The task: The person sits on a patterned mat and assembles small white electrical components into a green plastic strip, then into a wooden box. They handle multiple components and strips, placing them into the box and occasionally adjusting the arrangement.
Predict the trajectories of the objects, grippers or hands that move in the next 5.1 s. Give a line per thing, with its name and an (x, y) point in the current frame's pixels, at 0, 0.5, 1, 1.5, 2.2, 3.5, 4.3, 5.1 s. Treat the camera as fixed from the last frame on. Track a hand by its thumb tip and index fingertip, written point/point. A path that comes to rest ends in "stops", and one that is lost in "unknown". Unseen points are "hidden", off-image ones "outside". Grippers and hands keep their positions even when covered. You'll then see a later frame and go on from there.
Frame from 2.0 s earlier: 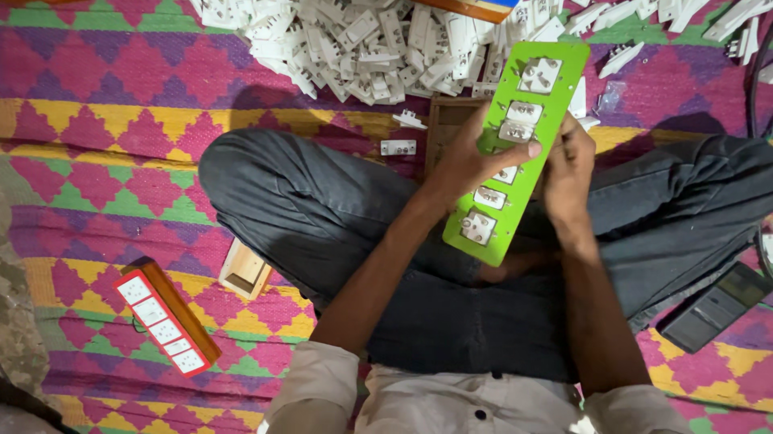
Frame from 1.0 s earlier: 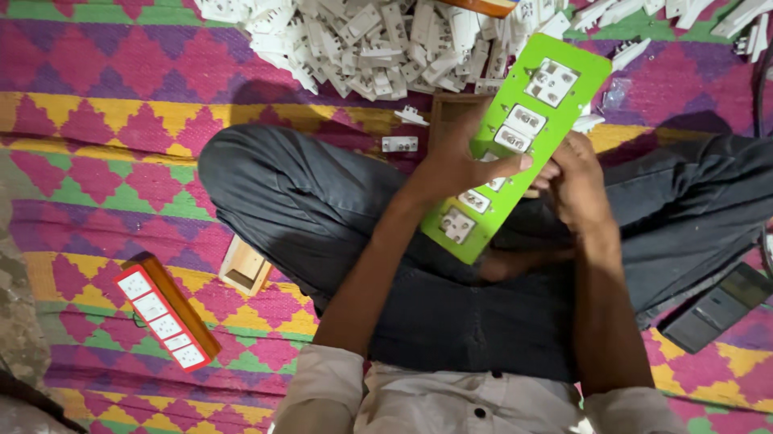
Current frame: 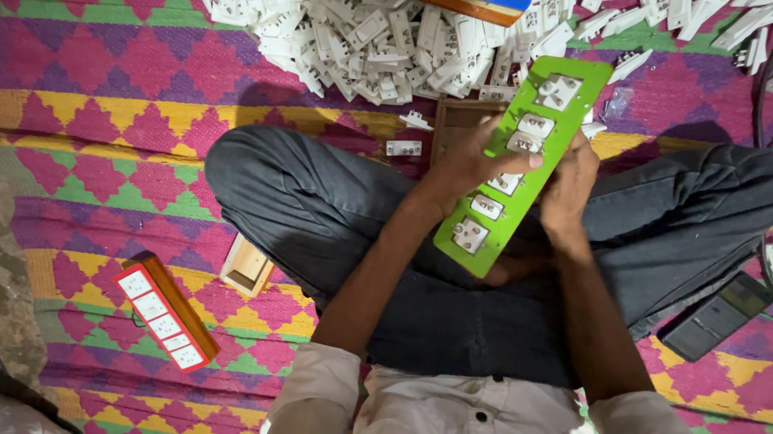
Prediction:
green switch plate with white sockets: (522, 165) (504, 156) (501, 157) (495, 159) (495, 163) (507, 136) (463, 131) (497, 127)
left hand: (534, 164)/(532, 127) (519, 151)/(518, 115) (524, 156)/(524, 109) (515, 142)/(520, 111) (520, 150)/(520, 113) (516, 146)/(507, 95) (479, 125)/(463, 93) (462, 92)/(492, 81)
right hand: (563, 141)/(548, 142) (547, 128)/(534, 121) (550, 130)/(536, 143) (546, 119)/(531, 109) (551, 114)/(527, 122) (542, 118)/(526, 119) (524, 179)/(531, 176) (510, 142)/(496, 132)

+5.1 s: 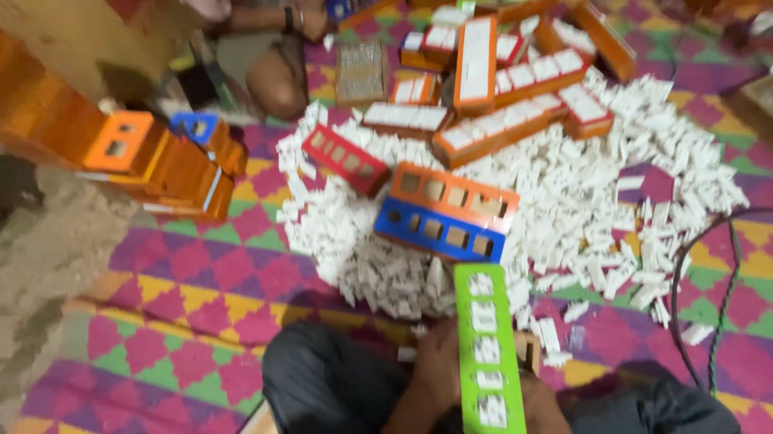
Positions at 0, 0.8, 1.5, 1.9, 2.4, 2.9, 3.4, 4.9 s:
green switch plate with white sockets: (487, 352) (489, 354) (464, 372) (469, 375) (469, 375) (473, 375) (434, 340) (479, 358)
left hand: (459, 322)/(480, 318) (492, 360)/(493, 326) (470, 362)/(472, 335) (474, 369)/(478, 339) (477, 369)/(477, 340) (465, 355)/(477, 344) (403, 311)/(458, 306) (456, 328)/(500, 338)
right hand: (500, 366)/(488, 356) (508, 341)/(503, 334) (501, 354)/(508, 344) (509, 365)/(515, 353) (506, 364)/(511, 353) (506, 362)/(511, 355) (462, 393)/(464, 373) (472, 401)/(461, 382)

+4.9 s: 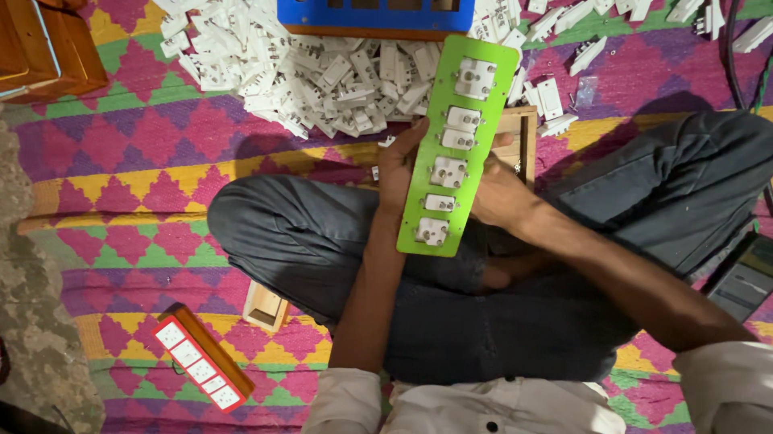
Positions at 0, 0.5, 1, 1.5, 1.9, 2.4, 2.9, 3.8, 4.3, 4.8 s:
green switch plate with white sockets: (458, 147) (452, 145) (474, 156) (477, 154) (439, 145) (461, 159) (475, 164) (452, 153) (455, 157) (454, 161)
left hand: (424, 119)/(482, 114) (419, 121)/(471, 111) (447, 125)/(499, 122) (451, 130)/(492, 131) (417, 112)/(455, 108) (441, 122)/(476, 121) (467, 131)/(494, 124) (430, 119)/(468, 121) (436, 120)/(469, 126) (434, 123)/(465, 128)
right hand: (465, 190)/(451, 174) (462, 189)/(448, 177) (529, 105)/(517, 106) (553, 89)/(524, 115) (510, 165)/(517, 157) (518, 132)/(523, 129) (525, 120)/(521, 111) (513, 178)/(512, 166) (502, 177)/(505, 165) (499, 159)/(499, 151)

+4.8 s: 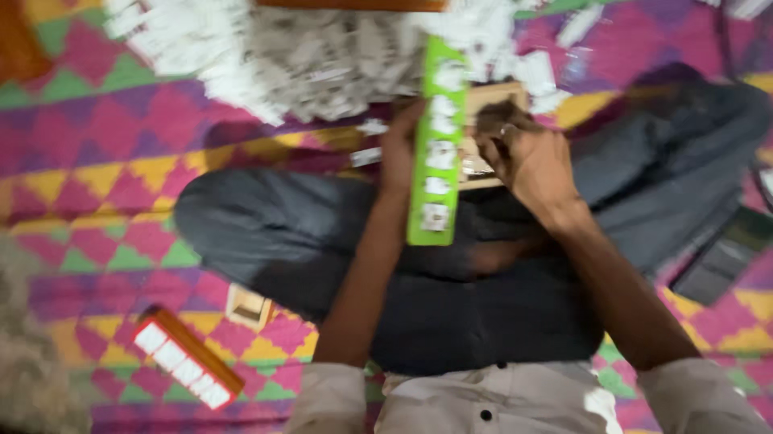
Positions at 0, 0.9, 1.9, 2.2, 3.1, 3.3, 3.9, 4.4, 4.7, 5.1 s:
green switch plate with white sockets: (440, 142) (448, 158) (428, 152) (441, 156) (460, 146) (458, 142) (455, 141) (135, 400) (187, 334) (241, 281)
wooden box for green plate: (249, 305) (249, 305) (249, 305) (249, 305) (249, 305) (249, 305) (249, 305) (249, 305) (249, 305) (265, 270)
left hand: (417, 102)/(450, 107) (409, 111)/(446, 109) (389, 104)/(427, 101) (401, 108)/(438, 101) (440, 115)/(475, 115) (432, 107)/(481, 109) (434, 105)/(479, 102) (218, 326)/(145, 319) (262, 292)/(183, 274) (271, 265)/(232, 231)
right hand: (487, 138)/(486, 131) outside (476, 164)/(471, 160) (477, 159)/(468, 147) (502, 95)/(497, 91) (491, 91)/(498, 97) (497, 102)/(510, 103) (494, 101)/(495, 104) (487, 108)/(480, 103) (493, 104)/(490, 102)

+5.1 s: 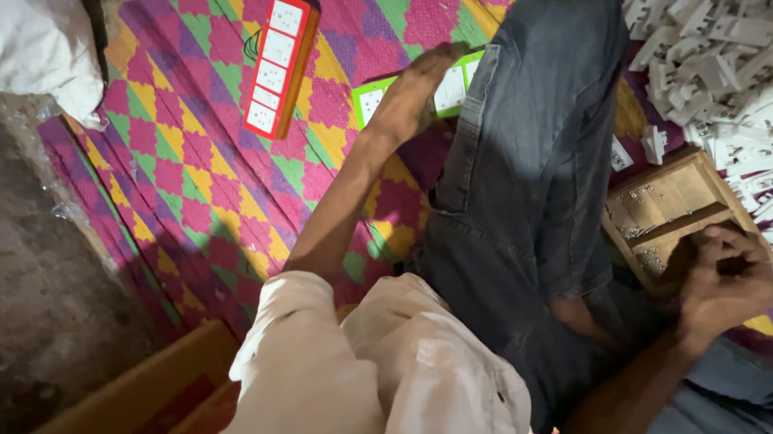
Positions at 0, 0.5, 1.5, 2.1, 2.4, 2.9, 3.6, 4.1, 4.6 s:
green switch plate with white sockets: (429, 92) (444, 89) outside stops
wooden box for green plate: (432, 106) (447, 103) hidden outside stops
blue cutout faceplate: outside outside outside outside outside outside outside (713, 265) (729, 317)
wooden box for blue plate: outside outside outside outside outside outside (767, 223) (732, 232) (703, 251)
left hand: (427, 107)/(457, 50) (425, 141)/(408, 87) outside outside outside outside outside outside outside
right hand: (714, 242)/(713, 239) (712, 239)/(709, 235) (713, 234)/(717, 231) (711, 230)/(714, 229) (710, 228)/(711, 228) (770, 168)/outside (666, 256)/outside (758, 285)/(755, 288) outside

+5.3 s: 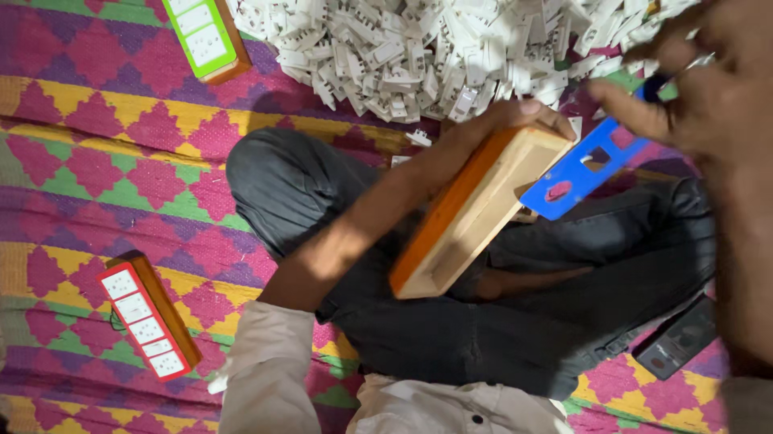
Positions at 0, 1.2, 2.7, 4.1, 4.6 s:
blue cutout faceplate: (594, 157) (494, 129) (525, 168) outside outside
wooden box for blue plate: (478, 211) (489, 237) (484, 201) outside outside
left hand: (527, 109)/(561, 137) (506, 131)/(531, 137) (492, 93)/(533, 105) outside (374, 36)/outside
right hand: (620, 98)/(665, 67) (572, 111)/(565, 110) (509, 185)/(566, 133) (504, 140)/(512, 101) (687, 230)/(701, 216)

